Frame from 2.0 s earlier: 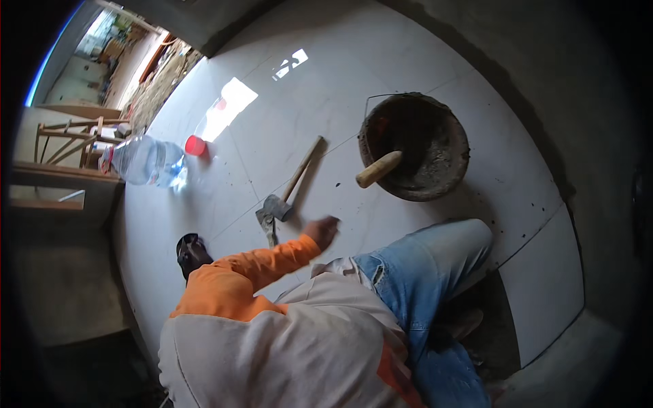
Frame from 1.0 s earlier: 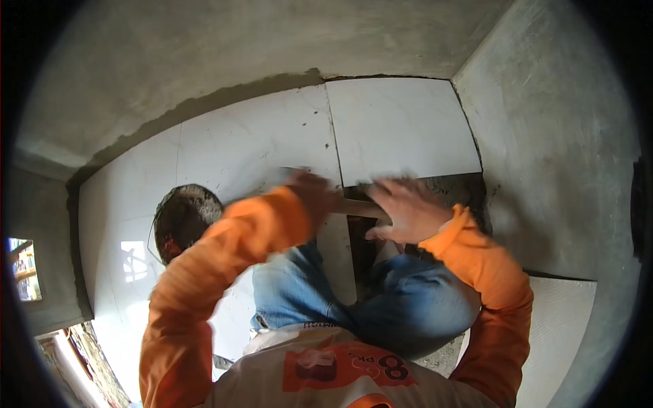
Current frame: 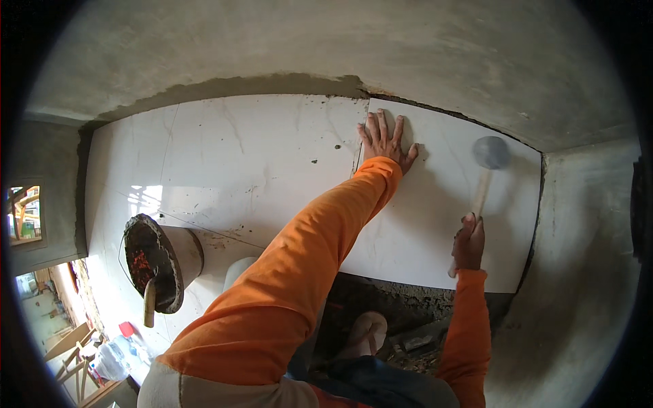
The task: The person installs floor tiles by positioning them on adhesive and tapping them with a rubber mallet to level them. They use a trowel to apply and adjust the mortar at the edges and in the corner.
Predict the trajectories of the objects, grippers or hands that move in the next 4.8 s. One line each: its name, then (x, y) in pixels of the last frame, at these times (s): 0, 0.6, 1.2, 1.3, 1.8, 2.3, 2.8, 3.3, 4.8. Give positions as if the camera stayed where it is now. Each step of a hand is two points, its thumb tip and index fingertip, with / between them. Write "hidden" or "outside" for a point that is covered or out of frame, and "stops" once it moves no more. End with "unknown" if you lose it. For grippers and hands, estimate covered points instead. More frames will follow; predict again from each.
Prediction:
rubber mallet with wooden handle: (485, 182) (485, 171) (472, 192) (485, 193) (480, 226) (468, 300) (470, 315) (484, 321) (490, 281)
right hand: (470, 215)/(463, 223) (469, 200)/(461, 215) (460, 228)/(453, 240) (461, 231)/(449, 245) (465, 266)/(453, 274) (450, 324)/(430, 325) (461, 323)/(444, 324) (473, 339)/(459, 334) (456, 307)/(443, 308)

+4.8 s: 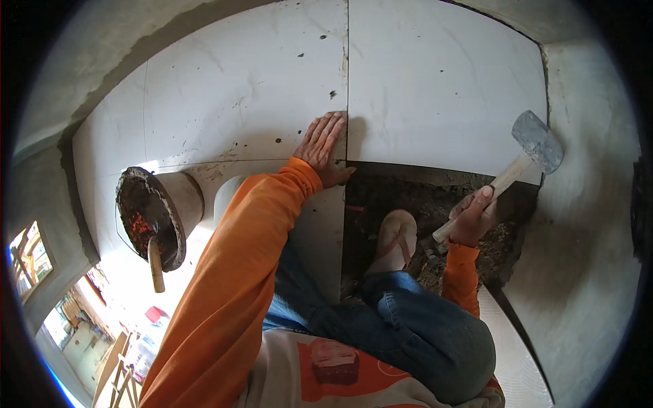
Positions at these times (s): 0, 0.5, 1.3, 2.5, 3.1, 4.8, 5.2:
rubber mallet with wooden handle: (518, 165) (451, 112) (481, 84) (520, 70) (538, 79) (533, 113) (528, 117)
left hand: (350, 167)/(342, 118) (353, 163)/(354, 123) (375, 82)/(356, 47) (414, 78)/(413, 48) unknown
right hand: (490, 188)/(475, 194) (436, 148)/(433, 150) (466, 115)/(464, 129) (519, 97)/(526, 106) (527, 100)/(526, 112) (530, 132)/(529, 138) (516, 140)/(517, 147)

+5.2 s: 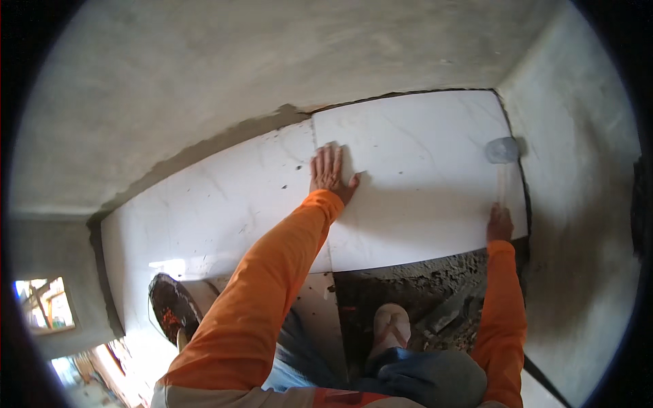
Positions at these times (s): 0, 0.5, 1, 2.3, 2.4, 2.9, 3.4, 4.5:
rubber mallet with wooden handle: (502, 173) (500, 175) (501, 174) (493, 166) (485, 163) (484, 169) (442, 166) (446, 147)
left hand: (351, 172)/(333, 145) (256, 159)/(234, 154) (328, 128)/(300, 123) (364, 311)/(363, 288) (327, 263)/(304, 250) (373, 406)/(386, 387) (377, 187)/(365, 160) unknown
right hand: (495, 202)/(499, 207) (495, 204)/(499, 211) (492, 205)/(495, 215) (486, 198)/(495, 202) (479, 194)/(489, 199) (466, 214)/(458, 217) (431, 213)/(436, 215) (449, 184)/(452, 190)

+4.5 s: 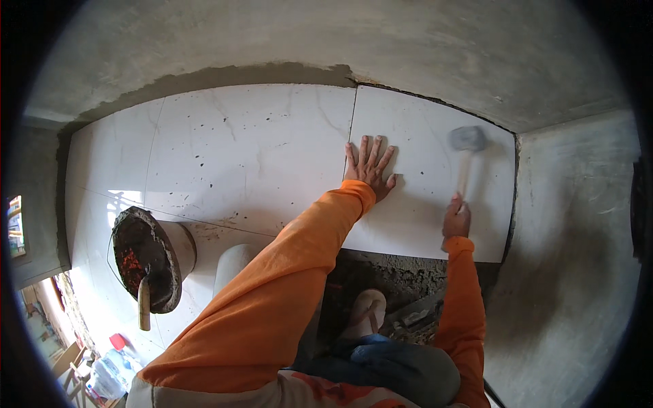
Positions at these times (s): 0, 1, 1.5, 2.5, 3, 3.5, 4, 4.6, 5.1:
rubber mallet with wooden handle: (464, 163) (483, 159) (524, 187) (504, 192) (513, 192) (505, 201) (512, 189) (520, 192) (516, 199)
right hand: (456, 196)/(454, 201) (454, 195)/(443, 205) (496, 201)/(479, 209) (490, 209)/(478, 224) (496, 211)/(484, 222) (492, 221)/(491, 220) (506, 208)/(498, 215) (498, 207)/(490, 214) (498, 216)/(490, 224)

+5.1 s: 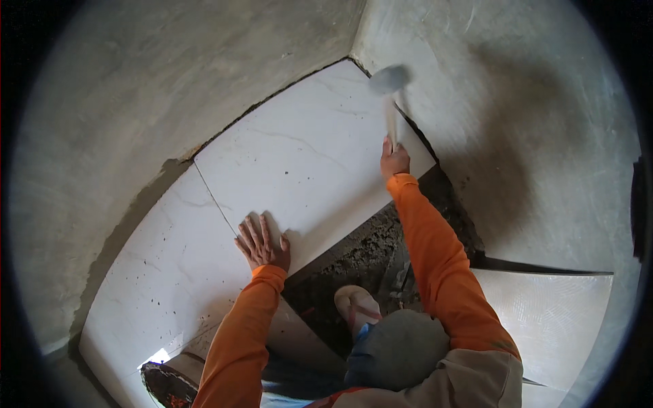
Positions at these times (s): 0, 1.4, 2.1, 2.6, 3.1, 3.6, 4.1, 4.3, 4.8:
rubber mallet with wooden handle: (390, 106) (340, 195) (377, 135) (382, 120) (361, 126) (349, 138) (360, 119) (351, 125) (357, 128)
left hand: (282, 238)/(261, 215) (284, 236)/(261, 215) (298, 234)/(278, 209) (296, 232)/(277, 208) unknown
right hand: (386, 136)/(390, 147) (365, 223)/(369, 221) (369, 169)/(375, 174) (385, 163)/(400, 164) (386, 156)/(395, 156) (379, 170)/(390, 172) (384, 161)/(394, 162) (378, 161)/(388, 165) (382, 171)/(393, 172)

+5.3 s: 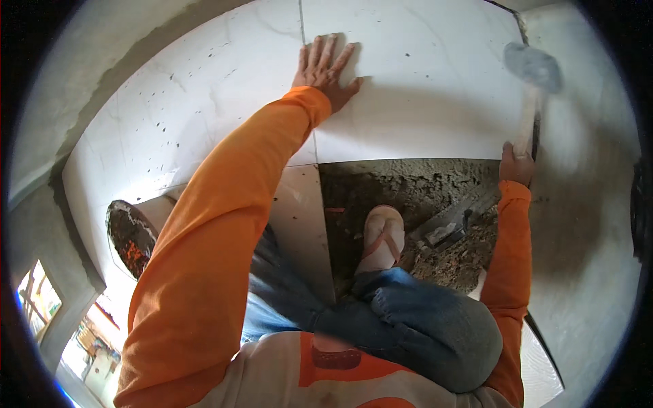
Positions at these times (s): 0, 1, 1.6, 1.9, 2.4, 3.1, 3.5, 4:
rubber mallet with wooden handle: (530, 98) (553, 125) (568, 148) (492, 290) (421, 332) (425, 331) (425, 331) hidden
flat rectangular steel trowel: (442, 228) (442, 228) (442, 228) (442, 228) (442, 228) (487, 238) (513, 390) (491, 345)
left hand: (358, 77)/(352, 42) (445, 160)/(461, 120) (444, 153)/(462, 117) (349, 68)/(353, 42) (300, 112)/(294, 96) (276, 212)/(269, 178) (281, 216)/(270, 182) (278, 288)/(259, 258)
right hand: (498, 143)/(504, 149) (500, 134)/(485, 140) (527, 152)/(504, 161) (447, 292)/(439, 290) (399, 313)/(388, 312) (460, 219)/(468, 222) (501, 343)/(511, 337) (479, 320)/(485, 310)

